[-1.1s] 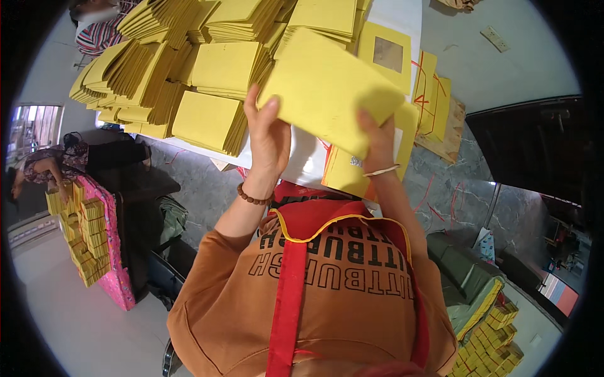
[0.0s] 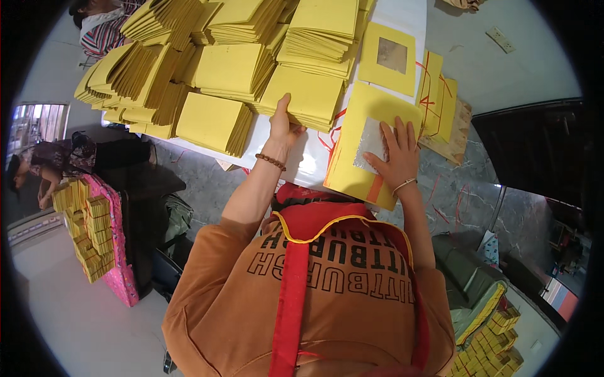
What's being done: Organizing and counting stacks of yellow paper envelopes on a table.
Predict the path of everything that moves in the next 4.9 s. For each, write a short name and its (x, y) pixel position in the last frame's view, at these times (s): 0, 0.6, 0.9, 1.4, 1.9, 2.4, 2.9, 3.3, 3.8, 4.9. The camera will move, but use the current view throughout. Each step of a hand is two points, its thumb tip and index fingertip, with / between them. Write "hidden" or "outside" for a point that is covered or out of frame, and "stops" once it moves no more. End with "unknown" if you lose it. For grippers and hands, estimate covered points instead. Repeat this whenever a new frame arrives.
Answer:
left hand: (288, 95)/(298, 97) (292, 99)/(290, 101) (283, 108)/(279, 116) (347, 193)/(366, 171) (343, 197)/(369, 174) (346, 202)/(375, 161) (347, 202)/(372, 155) (348, 202)/(372, 154) (348, 204)/(371, 157) (355, 191)/(363, 182)
right hand: (366, 156)/(384, 124) (377, 152)/(392, 125) (394, 154)/(409, 133) (384, 168)/(390, 156) (406, 162)/(395, 155) (422, 175)/(410, 152) (373, 207)/(387, 183) (373, 205)/(383, 184) (377, 205)/(380, 197) (384, 199)/(387, 188)

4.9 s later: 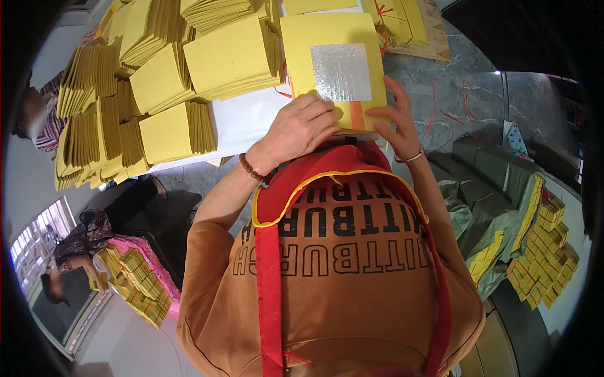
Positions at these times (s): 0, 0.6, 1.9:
left hand: (335, 129)/(338, 115) (331, 110)/(330, 107) (329, 136)/(350, 118)
right hand: (374, 123)/(371, 110) (369, 119)/(371, 100) (372, 115)/(372, 93)

